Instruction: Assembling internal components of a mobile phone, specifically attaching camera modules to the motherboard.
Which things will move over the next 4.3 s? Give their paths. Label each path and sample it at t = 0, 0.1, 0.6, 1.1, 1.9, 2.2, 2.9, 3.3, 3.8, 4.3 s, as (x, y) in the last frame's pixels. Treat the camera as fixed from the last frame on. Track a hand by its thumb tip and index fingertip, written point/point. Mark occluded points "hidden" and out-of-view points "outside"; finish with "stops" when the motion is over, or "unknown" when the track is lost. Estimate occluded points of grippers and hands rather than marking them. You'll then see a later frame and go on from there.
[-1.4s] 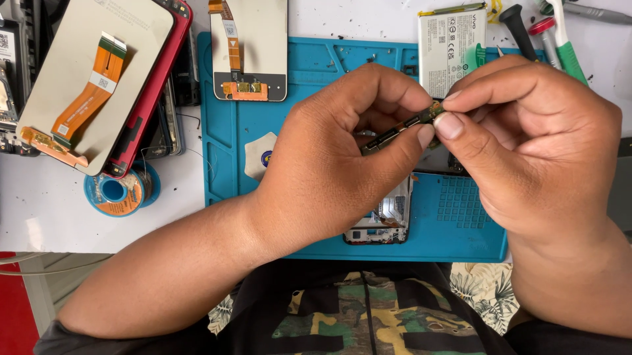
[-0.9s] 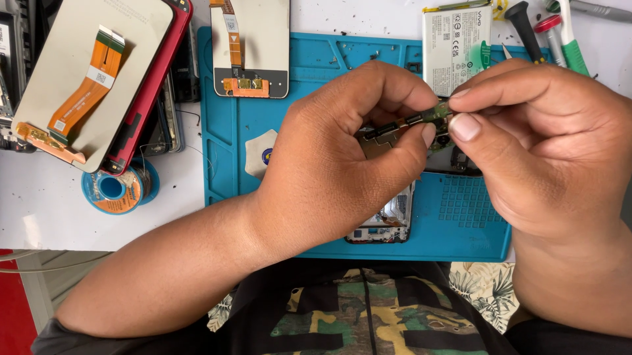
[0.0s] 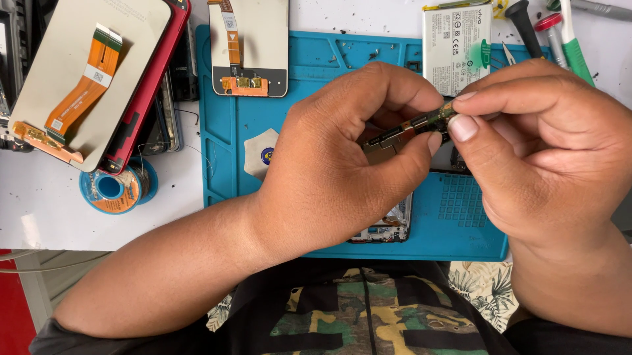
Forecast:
phone motherboard: (408, 129) (407, 129) (407, 131) (404, 131) (406, 133) (407, 135) (408, 135) (409, 135) (410, 137) (422, 144)
left hand: (431, 135)/(434, 113) (428, 133)/(434, 115) (427, 135)/(435, 113) (420, 135)/(429, 113) (423, 135)/(432, 117) (424, 136)/(434, 119) (427, 138)/(432, 121) (429, 137)/(434, 122) (427, 137)/(434, 122) (443, 147)/(450, 122)
right hand: (455, 109)/(468, 105) (454, 110)/(468, 107) (455, 110)/(468, 106) (454, 115)/(465, 109) (456, 123)/(475, 112) (457, 124)/(477, 113) (458, 122)/(480, 114) (461, 125)/(483, 114) (457, 122)/(481, 114) (482, 131)/(512, 100)

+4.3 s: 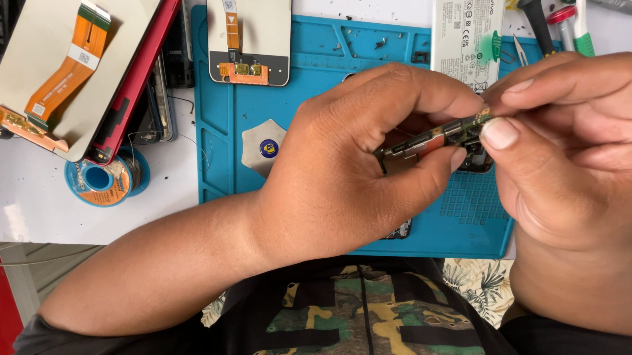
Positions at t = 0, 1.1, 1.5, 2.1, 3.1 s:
phone motherboard: (434, 139) (431, 147) (440, 154) (437, 148) (463, 140)
left hand: (460, 143)/(473, 116) (463, 143)/(460, 135) (462, 147)/(466, 150) (473, 151)/(465, 126) (455, 133)/(467, 111)
right hand: (496, 127)/(530, 95) (503, 145)/(530, 128) (502, 141)/(540, 130) (521, 137)/(507, 115) (516, 124)/(514, 130)

